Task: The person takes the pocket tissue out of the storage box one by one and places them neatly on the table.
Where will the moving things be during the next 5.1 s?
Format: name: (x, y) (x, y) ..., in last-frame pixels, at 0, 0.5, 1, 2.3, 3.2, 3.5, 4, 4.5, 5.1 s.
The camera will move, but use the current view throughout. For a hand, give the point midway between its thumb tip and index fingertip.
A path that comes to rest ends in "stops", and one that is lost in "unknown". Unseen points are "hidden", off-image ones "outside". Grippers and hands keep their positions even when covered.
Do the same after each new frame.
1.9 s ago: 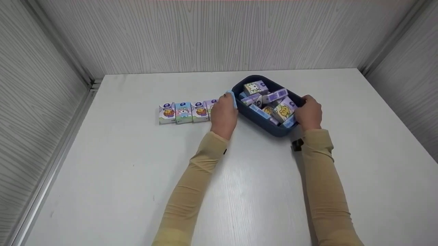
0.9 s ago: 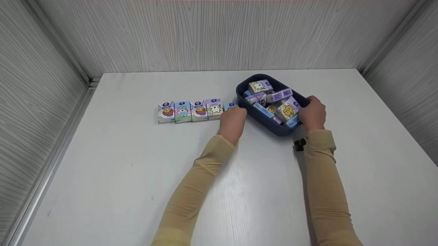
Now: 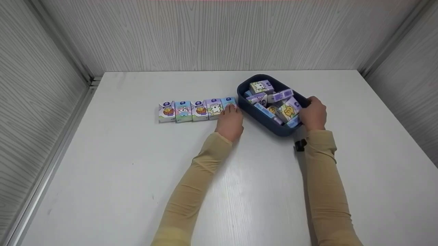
blue tissue pack with yellow chick: (264, 111) (264, 111) hidden hidden hidden hidden (258, 101) (257, 101) (234, 122)
left hand: (236, 113) (238, 112) (262, 105) (276, 112) (276, 109) (268, 104) (264, 104) (258, 109) (236, 128)

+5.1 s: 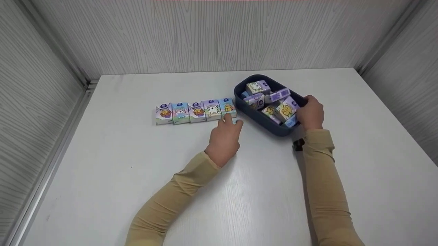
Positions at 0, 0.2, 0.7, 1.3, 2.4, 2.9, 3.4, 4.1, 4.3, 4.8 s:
blue tissue pack with yellow chick: (232, 123) (221, 124) (195, 125) (164, 127) (165, 130) stops
left hand: (234, 129) (225, 133) (196, 134) (170, 132) (164, 135) (176, 127) (229, 107) (251, 95) stops

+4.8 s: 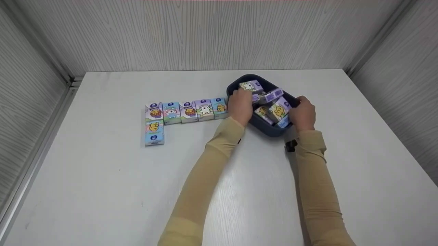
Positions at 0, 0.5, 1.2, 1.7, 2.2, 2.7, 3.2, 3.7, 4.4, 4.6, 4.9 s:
purple tissue pack with yellow chick: (253, 99) (254, 99) (250, 92) (217, 117) (193, 130) (182, 138) (177, 136) (175, 134) stops
left hand: (246, 95) (247, 92) (244, 91) (215, 117) (196, 135) (192, 143) (187, 141) (186, 140) (186, 136) (196, 134) (229, 121)

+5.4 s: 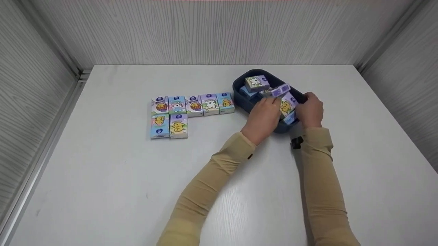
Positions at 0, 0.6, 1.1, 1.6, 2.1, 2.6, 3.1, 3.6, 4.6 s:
purple and white cartoon tissue pack: (287, 105) (287, 105) (287, 103) (288, 108) (287, 106) (287, 102) (297, 100) (286, 120) (207, 128)
left hand: (276, 103) (278, 105) (282, 109) (283, 108) (281, 106) (284, 101) (293, 97) (280, 116) (216, 132)

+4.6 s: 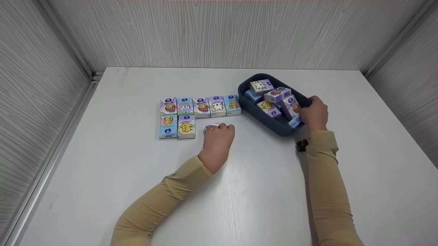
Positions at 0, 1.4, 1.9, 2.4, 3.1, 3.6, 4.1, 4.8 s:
purple and white cartoon tissue pack: (214, 129) (202, 125) stops
left hand: (223, 133) (215, 128) (250, 125) (288, 121) (295, 117) (294, 119) (294, 121) (290, 115)

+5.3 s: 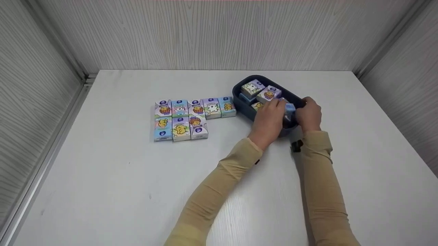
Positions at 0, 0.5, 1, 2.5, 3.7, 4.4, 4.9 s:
blue tissue pack with pink and white cartoon: (287, 109) (262, 114) (236, 118) (215, 125) stops
left hand: (279, 105) (267, 109) (241, 122) (224, 128) (234, 117) (271, 100) (271, 100)

